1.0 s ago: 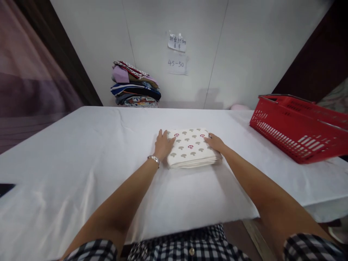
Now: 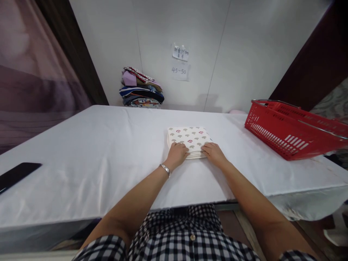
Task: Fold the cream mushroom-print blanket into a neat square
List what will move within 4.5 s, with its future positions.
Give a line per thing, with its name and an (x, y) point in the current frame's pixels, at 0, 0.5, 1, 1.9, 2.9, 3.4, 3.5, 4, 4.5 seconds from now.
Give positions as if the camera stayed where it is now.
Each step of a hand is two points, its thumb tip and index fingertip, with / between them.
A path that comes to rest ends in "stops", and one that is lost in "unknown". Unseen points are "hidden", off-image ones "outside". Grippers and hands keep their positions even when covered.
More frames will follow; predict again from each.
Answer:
left hand: (189, 153)/(187, 155) (189, 149)/(187, 153) (189, 148)/(188, 153) (186, 153)/(191, 153) (189, 152)/(189, 153) (187, 153)/(192, 153) stops

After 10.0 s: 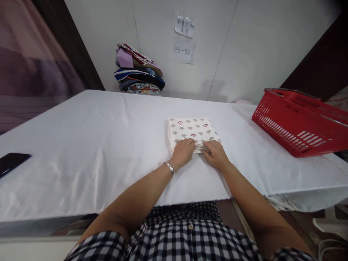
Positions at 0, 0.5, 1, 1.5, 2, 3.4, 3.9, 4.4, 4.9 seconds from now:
left hand: (194, 147)/(194, 148) (195, 147)/(194, 149) (193, 147)/(193, 149) (194, 151)/(195, 147) (191, 146)/(196, 144) (194, 147)/(196, 147) (193, 148)/(198, 142) (193, 146)/(198, 143) (194, 148)/(197, 146)

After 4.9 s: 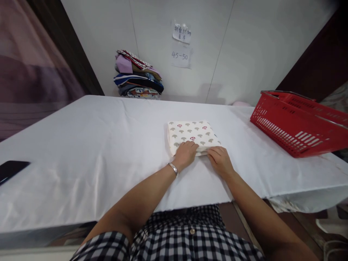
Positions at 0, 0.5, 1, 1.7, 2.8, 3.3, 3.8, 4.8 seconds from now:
left hand: (194, 151)/(197, 149) (195, 151)/(198, 148) (198, 153)/(199, 148) (193, 149)/(198, 148) (179, 152)/(184, 148) (193, 155)/(193, 145) stops
right hand: (210, 154)/(206, 150) (205, 153)/(203, 153) (205, 153)/(203, 152) (210, 148)/(208, 146) (210, 151)/(207, 149) (209, 152)/(206, 150) (198, 135)/(195, 129) (167, 130)/(167, 124)

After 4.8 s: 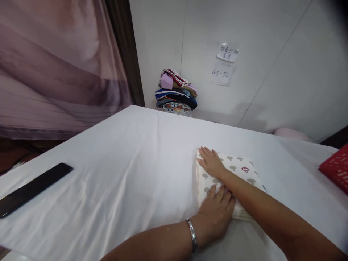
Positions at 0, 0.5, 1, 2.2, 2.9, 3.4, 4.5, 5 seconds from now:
left hand: (232, 214)/(235, 197) (232, 213)/(236, 198) (233, 212)/(236, 198) (210, 193)/(223, 188) (222, 203)/(228, 195) (225, 202)/(229, 197) (257, 237)/(263, 242) (256, 231)/(259, 240)
right hand: (198, 159)/(198, 150) (192, 162)/(191, 155) (196, 163)/(197, 153) (251, 187)/(253, 194) (270, 229)/(267, 220) (254, 224)/(254, 216) (259, 227)/(257, 220) (263, 229)/(257, 224)

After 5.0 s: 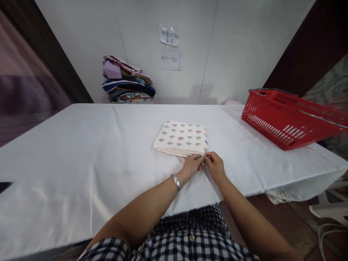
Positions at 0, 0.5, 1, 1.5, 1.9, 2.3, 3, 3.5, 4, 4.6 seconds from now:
left hand: (202, 159)/(204, 162) (202, 160)/(204, 163) (202, 160)/(203, 164) (201, 160)/(203, 164) (201, 160)/(203, 164) (202, 159)/(204, 164) (202, 167)/(204, 166) (191, 153)/(189, 156) (176, 144)/(179, 152) (176, 147)/(177, 151)

